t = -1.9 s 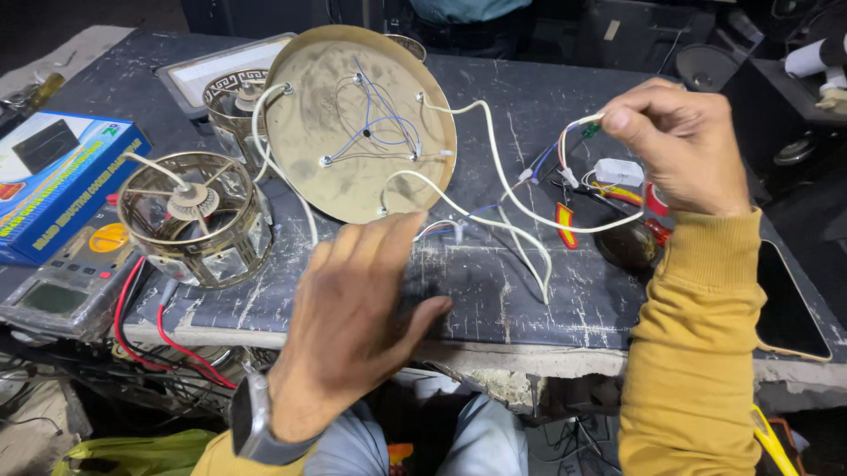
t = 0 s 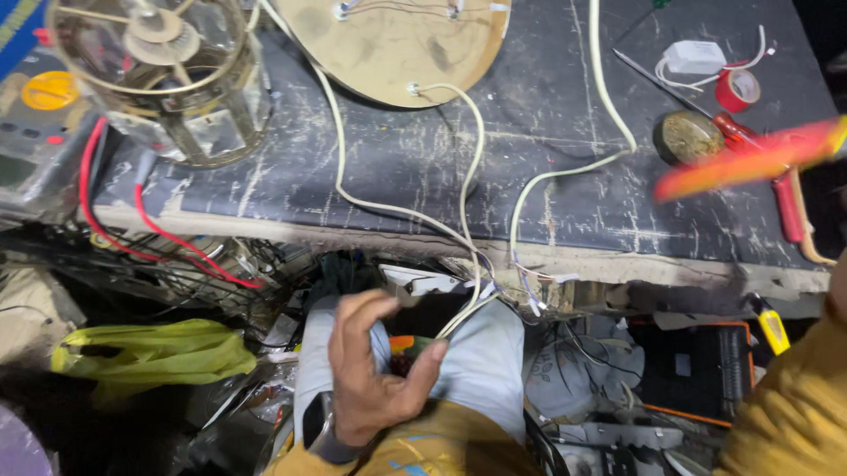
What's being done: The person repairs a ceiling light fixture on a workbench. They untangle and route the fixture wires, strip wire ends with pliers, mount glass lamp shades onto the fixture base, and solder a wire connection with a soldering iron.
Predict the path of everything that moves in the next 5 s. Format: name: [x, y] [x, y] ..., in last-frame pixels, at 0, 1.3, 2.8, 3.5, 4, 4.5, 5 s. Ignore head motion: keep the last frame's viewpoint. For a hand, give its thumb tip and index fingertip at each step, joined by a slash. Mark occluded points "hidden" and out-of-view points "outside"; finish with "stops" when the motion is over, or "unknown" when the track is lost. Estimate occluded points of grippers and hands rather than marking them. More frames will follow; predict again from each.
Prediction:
red and yellow cutting pliers: [754, 161] [563, 385] [552, 378] [548, 373] [544, 377] [531, 374] [598, 377]
bunch of white fixture wires: [474, 258] [475, 261] [483, 281] [488, 284] [491, 283] [493, 288] [476, 273]
left hand: [434, 338]/[398, 301] [458, 343]/[468, 317] [487, 353]/[485, 340] [473, 340]/[489, 319] [481, 344]/[493, 321] [477, 359]/[497, 341] [490, 350]/[477, 349]
right hand: [809, 240]/[803, 215] [581, 452]/[542, 336] [576, 433]/[556, 317] [572, 421]/[555, 310] [569, 427]/[553, 311] [558, 420]/[538, 335] [623, 444]/[562, 347]

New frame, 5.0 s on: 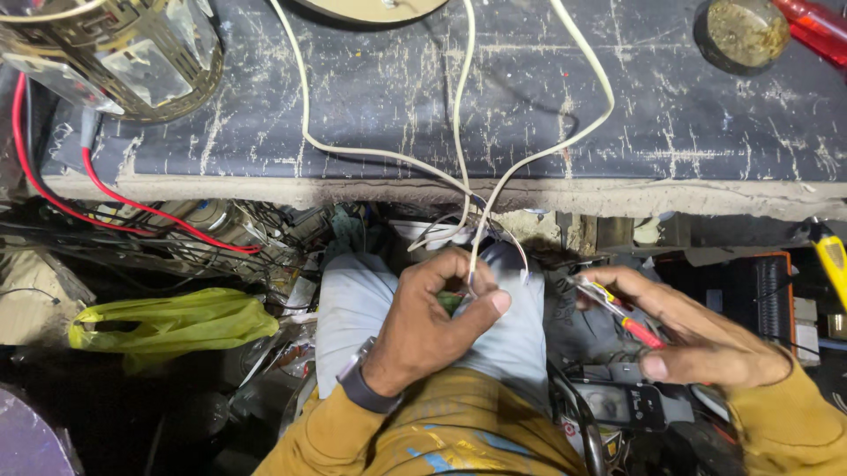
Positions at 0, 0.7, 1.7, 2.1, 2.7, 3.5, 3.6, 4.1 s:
red and yellow cutting pliers: [617, 312] [602, 299] [393, 355] [349, 326] [344, 349] [346, 341] [350, 340] [360, 329]
bunch of white fixture wires: [479, 212] [465, 212] [272, 257] [283, 263] [287, 246] [306, 245] [308, 242] [282, 246]
left hand: [498, 293]/[484, 292] [491, 284]/[489, 265] [292, 344]/[274, 325] [293, 346]/[279, 324] [305, 351]/[295, 325] [314, 339]/[309, 314] [316, 336]/[319, 312] [290, 348]/[283, 339]
right hand: [643, 378]/[578, 284] [605, 351]/[586, 251] [426, 407]/[368, 319] [377, 372]/[324, 324] [368, 389]/[319, 320] [378, 384]/[320, 317] [381, 382]/[325, 316] [391, 365]/[346, 325]

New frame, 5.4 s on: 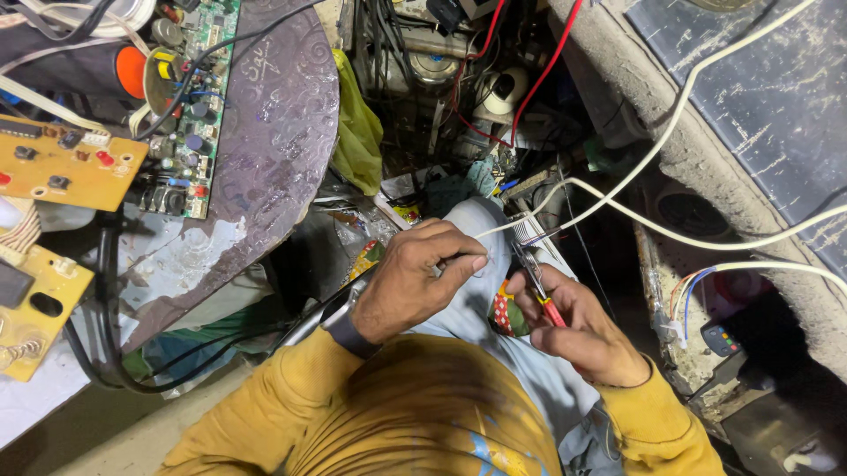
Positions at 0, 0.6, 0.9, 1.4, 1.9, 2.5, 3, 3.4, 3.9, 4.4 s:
red and yellow cutting pliers: [540, 288] [537, 337] [519, 362] [525, 433] [543, 310] [542, 312] [480, 330] [485, 320] [483, 315] [480, 307]
bunch of white fixture wires: [602, 200] [599, 214] [635, 228] [631, 240] [618, 225] [622, 224] [622, 219] [626, 216] stops
left hand: [484, 261]/[482, 256] [453, 270]/[453, 235] [446, 267]/[452, 247] [577, 330]/[577, 321] [476, 291]/[479, 299] [457, 265]/[468, 273] [460, 261]/[463, 254] [471, 273]/[474, 265] [464, 278]/[468, 268] [454, 273]/[457, 266]
right hand: [539, 347]/[505, 294] [550, 390]/[496, 325] [525, 404]/[480, 341] outside/[501, 402] [538, 354]/[499, 277] [532, 353]/[512, 269] [463, 368]/[464, 303] [470, 350]/[460, 286] [473, 344]/[463, 295] [475, 334]/[459, 300]

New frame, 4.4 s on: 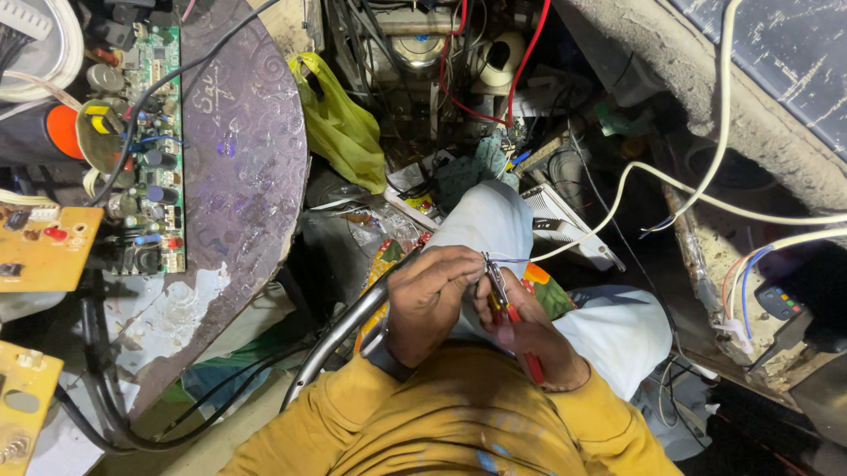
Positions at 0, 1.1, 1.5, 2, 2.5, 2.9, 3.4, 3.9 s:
red and yellow cutting pliers: [504, 301] [538, 353] [583, 407] [817, 475] [614, 453] [574, 365] [542, 308] [536, 303]
bunch of white fixture wires: [662, 178] [735, 232] [735, 232] [702, 211] [673, 210] [679, 212] [678, 216] [684, 213]
left hand: [470, 270]/[472, 263] [302, 242]/[295, 244] [509, 248]/[525, 250] [630, 253]/[639, 260] [524, 236]/[533, 219] [506, 242]/[503, 199] [504, 257]/[500, 228] [495, 259]/[488, 230]
right hand: [502, 332]/[481, 295] [533, 395]/[490, 348] [570, 450]/[538, 388] [714, 445]/[720, 394] [601, 430]/[568, 417] [568, 440]/[535, 323] [535, 371]/[507, 284] [515, 365]/[509, 301]

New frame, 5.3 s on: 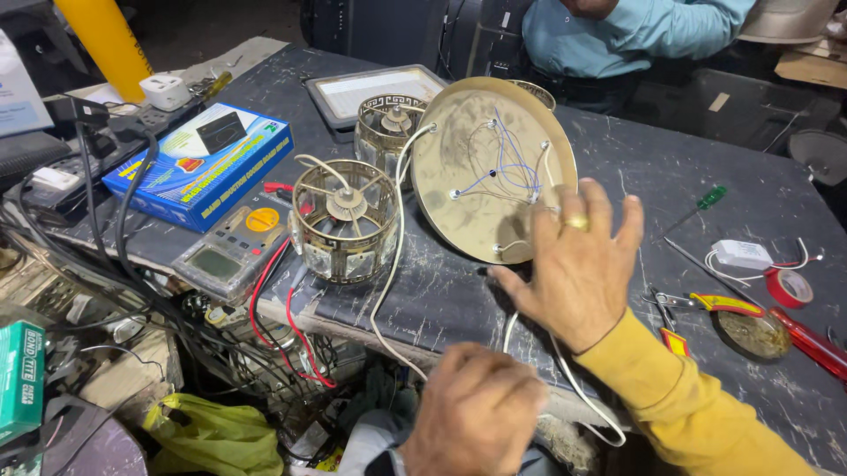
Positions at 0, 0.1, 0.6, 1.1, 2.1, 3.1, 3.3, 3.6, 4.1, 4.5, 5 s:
round brass fixture base: [490, 169] [495, 166] [512, 147] [626, 117] [584, 204] stops
brass and glass lamp shade: [344, 222] [344, 222] [344, 222] [344, 222] [463, 257] [467, 260] [466, 260] [465, 255] [479, 250] stops
left hand: [532, 398]/[536, 375] [484, 363]/[482, 349] [419, 296]/[413, 276] [388, 255]/[332, 203] [478, 310]/[474, 265] [451, 316]/[493, 224] [453, 312]/[488, 214] [458, 310]/[491, 212] [466, 307]/[507, 208] [468, 300]/[511, 203] [469, 300]/[512, 202]
right hand: [491, 279]/[527, 217] [474, 283]/[492, 244] [506, 244]/[514, 239] [635, 166]/[675, 157] [697, 204]/[708, 194] [514, 279]/[510, 256] [518, 267]/[508, 257] [513, 256]/[516, 259] [517, 258]/[521, 259] stops

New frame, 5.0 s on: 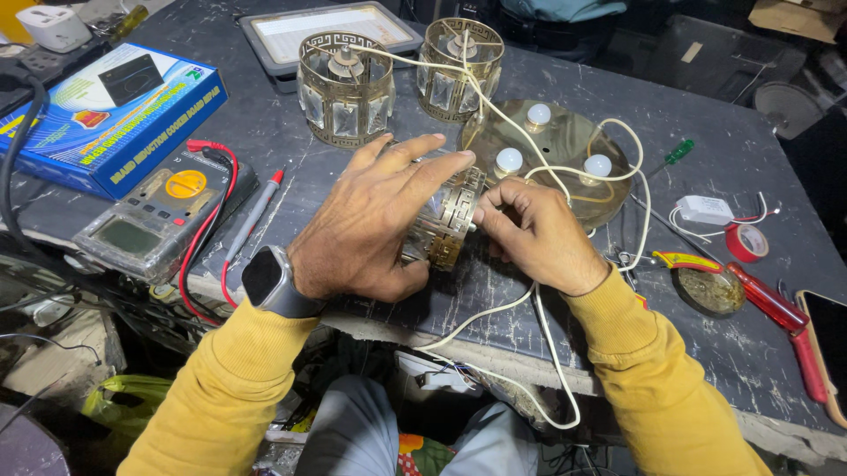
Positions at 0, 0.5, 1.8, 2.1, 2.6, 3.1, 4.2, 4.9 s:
brass and glass lamp shade: [434, 212] [435, 214] [433, 207] [441, 205] [458, 215] [485, 246] [444, 252] [474, 243]
left hand: [421, 264]/[464, 155] [419, 258]/[462, 152] [416, 261]/[446, 144] [443, 261]/[447, 123] [465, 288]/[427, 123] [500, 345]/[439, 171] [471, 253]/[475, 243] [507, 250]/[501, 245]
right hand: [475, 212]/[482, 221] [480, 216]/[480, 215] [480, 216]/[485, 217] [486, 210]/[484, 208] [502, 207]/[488, 200] [504, 203]/[496, 204] [498, 219]/[473, 189] [521, 174]/[504, 201]

